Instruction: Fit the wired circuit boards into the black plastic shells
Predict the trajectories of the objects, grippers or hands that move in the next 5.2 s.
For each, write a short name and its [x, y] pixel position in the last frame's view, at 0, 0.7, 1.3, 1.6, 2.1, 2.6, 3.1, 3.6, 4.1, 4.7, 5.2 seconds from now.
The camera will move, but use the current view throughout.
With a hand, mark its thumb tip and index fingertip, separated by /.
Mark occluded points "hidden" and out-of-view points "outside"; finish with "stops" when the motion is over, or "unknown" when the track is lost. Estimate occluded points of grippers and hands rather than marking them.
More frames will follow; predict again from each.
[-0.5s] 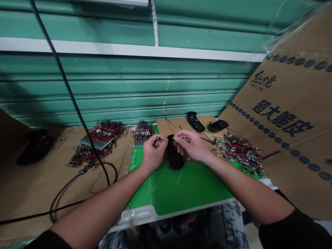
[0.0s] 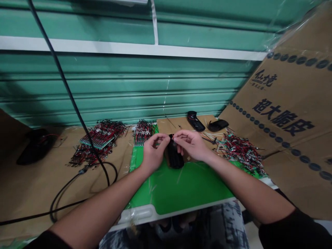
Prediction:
black plastic shell: [175, 153] [175, 153] [173, 151] [172, 150] [168, 143] [169, 144] [170, 144] [170, 144] [168, 143] [170, 145] [164, 142]
small circuit board with red and black wires: [172, 138] [174, 139] [181, 131] [182, 131] [176, 139] [176, 139] [177, 140] [176, 141] [175, 140] [176, 143] [171, 139]
right hand: [174, 140]/[174, 140] [176, 136]/[176, 136] [182, 133]/[178, 130] [179, 135]/[177, 130] [174, 142]/[171, 139] [174, 142]/[171, 138] [174, 142]/[171, 139] [174, 142]/[172, 139] [174, 142]/[174, 138] [171, 144]/[176, 143] [182, 152]/[175, 141]

